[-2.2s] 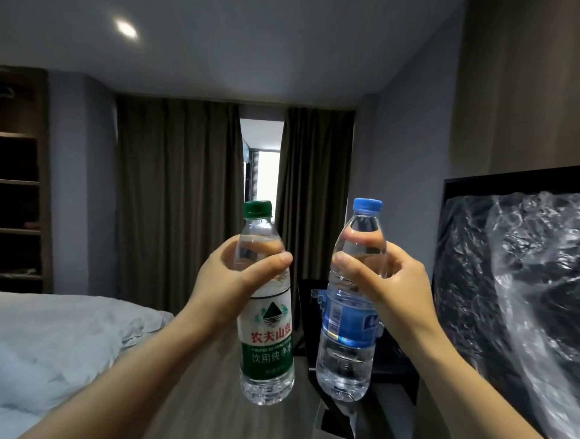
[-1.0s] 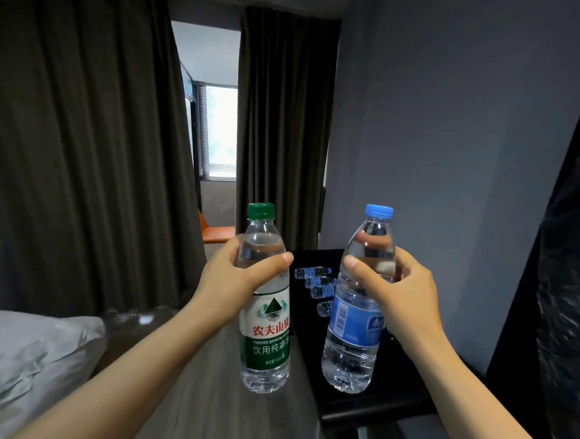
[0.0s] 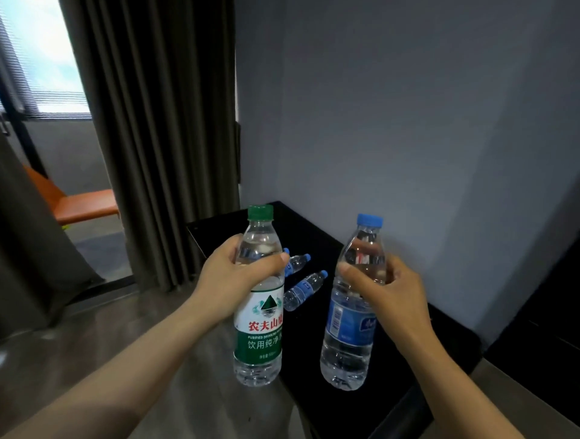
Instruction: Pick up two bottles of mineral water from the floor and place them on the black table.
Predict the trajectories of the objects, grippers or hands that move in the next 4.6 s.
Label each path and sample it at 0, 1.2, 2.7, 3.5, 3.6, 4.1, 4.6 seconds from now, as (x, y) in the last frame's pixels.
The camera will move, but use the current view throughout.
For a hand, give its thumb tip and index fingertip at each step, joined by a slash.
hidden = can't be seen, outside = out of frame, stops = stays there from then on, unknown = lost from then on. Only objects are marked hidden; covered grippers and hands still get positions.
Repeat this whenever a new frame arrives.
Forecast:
green-capped water bottle: (258, 299) (276, 246) (293, 279) (293, 282) (293, 280) (285, 268) (285, 268)
blue-capped water bottle: (354, 305) (320, 271) (323, 314) (318, 313) stops
left hand: (289, 261)/(271, 253) (296, 233)/(292, 232) (314, 270)/(306, 261) (310, 273)/(304, 269) (309, 272)/(304, 268) (302, 262)/(304, 259) (321, 262)/(336, 259)
right hand: (345, 270)/(351, 254) (314, 246)/(324, 248) (322, 283)/(335, 294) (322, 286)/(332, 295) (322, 285)/(332, 293) (314, 282)/(328, 280) (329, 287)/(349, 281)

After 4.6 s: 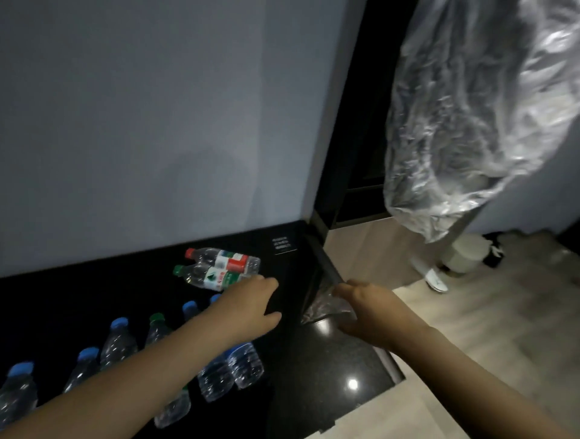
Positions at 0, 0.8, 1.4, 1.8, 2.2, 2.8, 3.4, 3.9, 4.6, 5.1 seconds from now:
left hand: (286, 309)/(281, 286) outside outside outside outside outside outside outside outside outside
right hand: (333, 320)/(327, 290) outside outside outside outside outside outside outside outside outside

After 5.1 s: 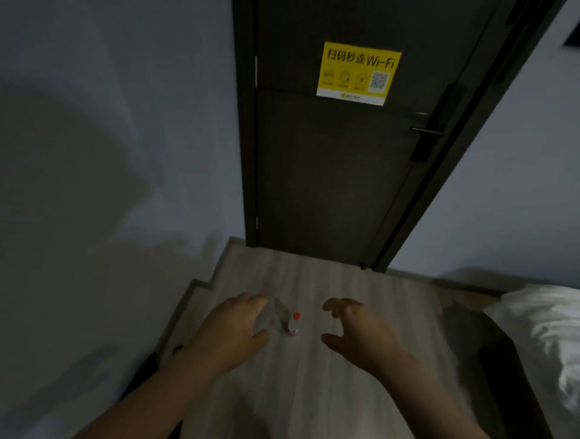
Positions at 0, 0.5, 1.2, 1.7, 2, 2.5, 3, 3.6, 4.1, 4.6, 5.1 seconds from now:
white-capped water bottle: (245, 330) (245, 330) (245, 330) (245, 330) (245, 330) (246, 330) (248, 327) (249, 281) (229, 168) (214, 27) outside
red-capped water bottle: (294, 324) (294, 324) (294, 324) (294, 324) (294, 324) (294, 324) (289, 320) (291, 277) (290, 158) outside outside
left hand: (275, 321)/(270, 301) (264, 304)/(262, 288) (249, 350)/(246, 339) (251, 350)/(246, 333) (253, 338)/(245, 326) (252, 336)/(246, 324) (254, 330)/(247, 318) (255, 285)/(247, 269) (242, 166)/(229, 144) outside outside
right hand: (318, 333)/(320, 306) (304, 311)/(307, 293) (287, 349)/(289, 337) (290, 350)/(296, 336) (293, 336)/(303, 322) (288, 325)/(295, 315) (283, 322)/(288, 314) (284, 282)/(290, 269) (282, 158)/(292, 135) outside outside

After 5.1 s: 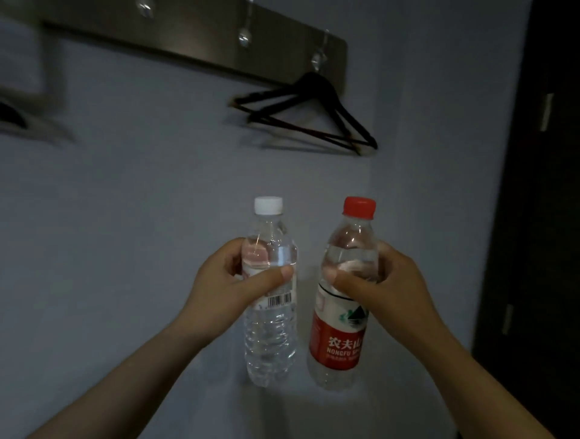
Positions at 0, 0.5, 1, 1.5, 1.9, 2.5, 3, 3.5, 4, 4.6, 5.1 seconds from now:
white-capped water bottle: (269, 292) (77, 300) outside hidden hidden hidden hidden hidden hidden hidden hidden
red-capped water bottle: (344, 294) (174, 282) outside hidden hidden hidden hidden hidden hidden hidden hidden
left hand: (287, 273)/(276, 254) (92, 268)/(86, 250) outside unknown
right hand: (325, 279)/(335, 254) (155, 267)/(164, 238) outside unknown

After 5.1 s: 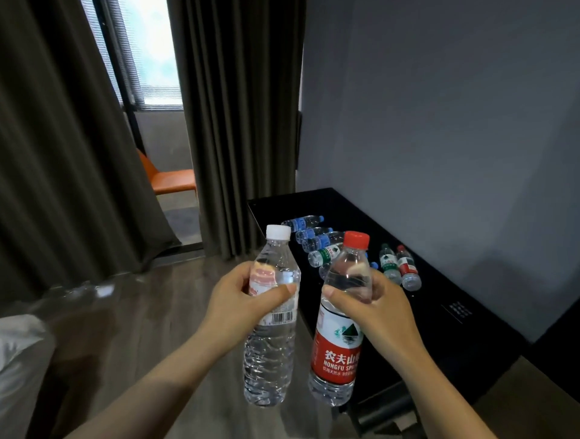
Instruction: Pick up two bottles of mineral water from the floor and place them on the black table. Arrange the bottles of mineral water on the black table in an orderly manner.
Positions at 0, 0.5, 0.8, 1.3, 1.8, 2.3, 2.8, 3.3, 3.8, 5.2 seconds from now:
white-capped water bottle: (271, 317) (289, 252) (314, 254) (354, 268) (359, 291) (364, 300) (363, 306) (361, 304) (363, 292) (361, 292)
red-capped water bottle: (342, 320) (325, 260) (345, 263) (385, 278) (389, 313) (393, 327) (391, 333) (389, 339) (385, 320) (382, 307)
left hand: (292, 289)/(280, 279) (303, 229)/(296, 227) (328, 234)/(326, 230) (371, 253)/(370, 249) (375, 281)/(372, 277) (385, 290)/(378, 284) (386, 294)/(375, 291) (380, 294)/(373, 291) (378, 286)/(375, 284) (326, 253)/(329, 253)
right hand: (325, 292)/(335, 278) (321, 242)/(334, 239) (343, 246)/(357, 249) (385, 261)/(395, 268) (389, 294)/(402, 306) (396, 306)/(405, 321) (394, 312)/(408, 326) (390, 316)/(408, 334) (391, 307)/(408, 315) (343, 273)/(352, 276)

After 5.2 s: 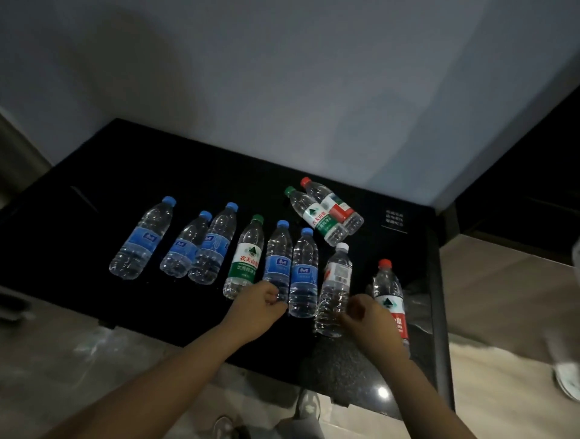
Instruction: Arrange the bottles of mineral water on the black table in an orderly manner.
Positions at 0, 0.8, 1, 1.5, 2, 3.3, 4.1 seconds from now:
white-capped water bottle: (334, 291) (334, 291) (334, 291) (333, 290) (339, 298) (321, 234) (320, 224)
left hand: (286, 299)/(278, 287) (312, 298)/(303, 288) (302, 298)/(293, 288) (289, 295)/(280, 286) (279, 292)/(272, 283) (253, 256)/(245, 250) (261, 255)/(248, 247)
right hand: (337, 312)/(346, 302) (350, 297)/(355, 287) (338, 290)/(348, 281) (322, 279)/(345, 274) (328, 285)/(347, 285) (309, 235)/(327, 209) (309, 223)/(330, 202)

